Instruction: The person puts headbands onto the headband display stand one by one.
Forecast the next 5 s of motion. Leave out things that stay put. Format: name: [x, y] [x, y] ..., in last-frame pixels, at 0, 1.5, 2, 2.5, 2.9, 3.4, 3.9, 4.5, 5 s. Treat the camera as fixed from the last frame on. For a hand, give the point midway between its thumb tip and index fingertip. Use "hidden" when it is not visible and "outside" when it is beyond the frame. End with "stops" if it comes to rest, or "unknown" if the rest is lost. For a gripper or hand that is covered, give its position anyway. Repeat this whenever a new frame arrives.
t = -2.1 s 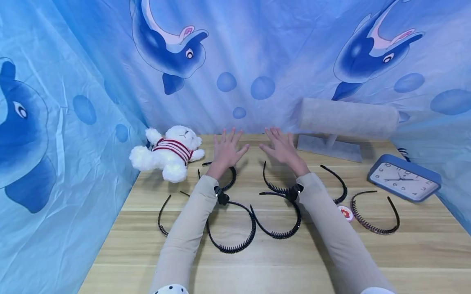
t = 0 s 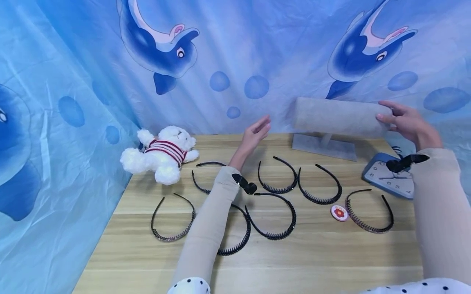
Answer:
gray headband display stand: [339, 119] [285, 119] [259, 121] [245, 122] stops
left hand: [266, 119] [241, 111] [216, 112] [203, 113] stops
right hand: [378, 106] [318, 104] [292, 105] [277, 106] [275, 105] [275, 103] [281, 118] [284, 169] [286, 182]

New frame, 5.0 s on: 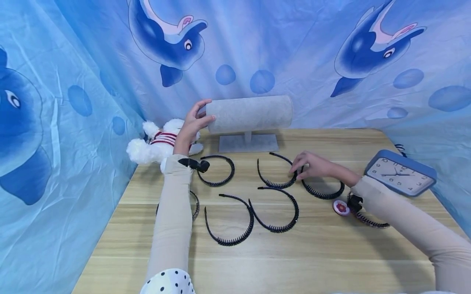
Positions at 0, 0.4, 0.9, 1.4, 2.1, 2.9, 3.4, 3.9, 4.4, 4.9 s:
black toothed headband: [278, 186] [278, 186] [278, 186] [277, 172] [278, 152] [297, 128] [315, 110] [314, 96] [307, 96] [303, 97]
right hand: [291, 177] [289, 180] [289, 182] [286, 171] [285, 154] [303, 127] [324, 107] [323, 99] [312, 99] [302, 97]

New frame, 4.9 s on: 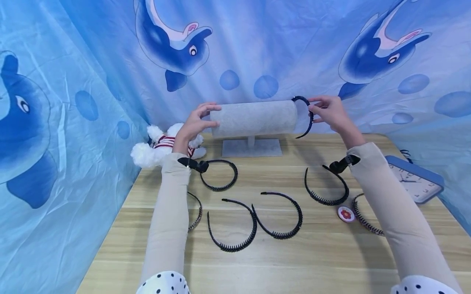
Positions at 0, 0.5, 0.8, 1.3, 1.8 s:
black toothed headband: [307, 102] [298, 106] [297, 107] [293, 112] hidden
right hand: [306, 102] [295, 102] [293, 103] [291, 105] unknown

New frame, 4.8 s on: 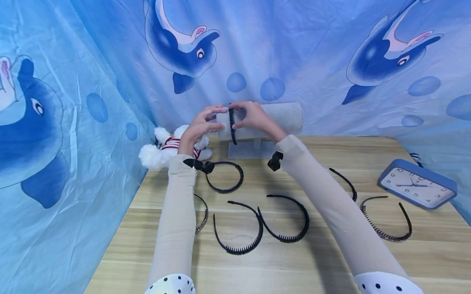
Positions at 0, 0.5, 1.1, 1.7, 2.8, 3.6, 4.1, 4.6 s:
black toothed headband: [291, 239] [291, 239] [291, 239] [291, 239] [291, 220] [280, 207] [276, 203] [275, 194]
right hand: [226, 115] [226, 113] [243, 140] [282, 197] [298, 195] [293, 202] [288, 198] [287, 189]

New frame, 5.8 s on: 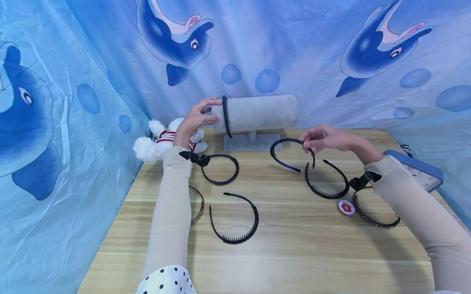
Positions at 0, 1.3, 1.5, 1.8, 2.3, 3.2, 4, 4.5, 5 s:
black toothed headband: [290, 140] [319, 98] [318, 93] [315, 88] [308, 93] [297, 103] stops
right hand: [301, 144] [331, 113] [329, 110] [325, 106] [312, 106] [297, 112] [296, 114] [297, 101] [292, 96]

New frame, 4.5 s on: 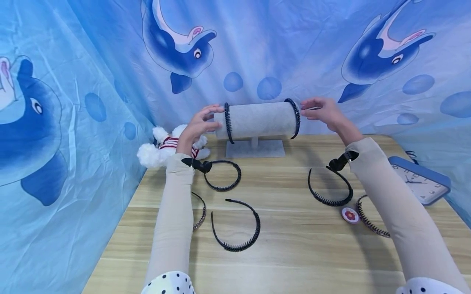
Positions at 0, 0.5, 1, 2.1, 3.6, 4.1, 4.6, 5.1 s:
black toothed headband: [297, 112] [297, 112] [296, 112] [290, 114] [272, 116] [262, 116] [254, 118] [247, 118]
right hand: [298, 107] [293, 103] [291, 106] [284, 108] [266, 112] [256, 114] [247, 114] [240, 113]

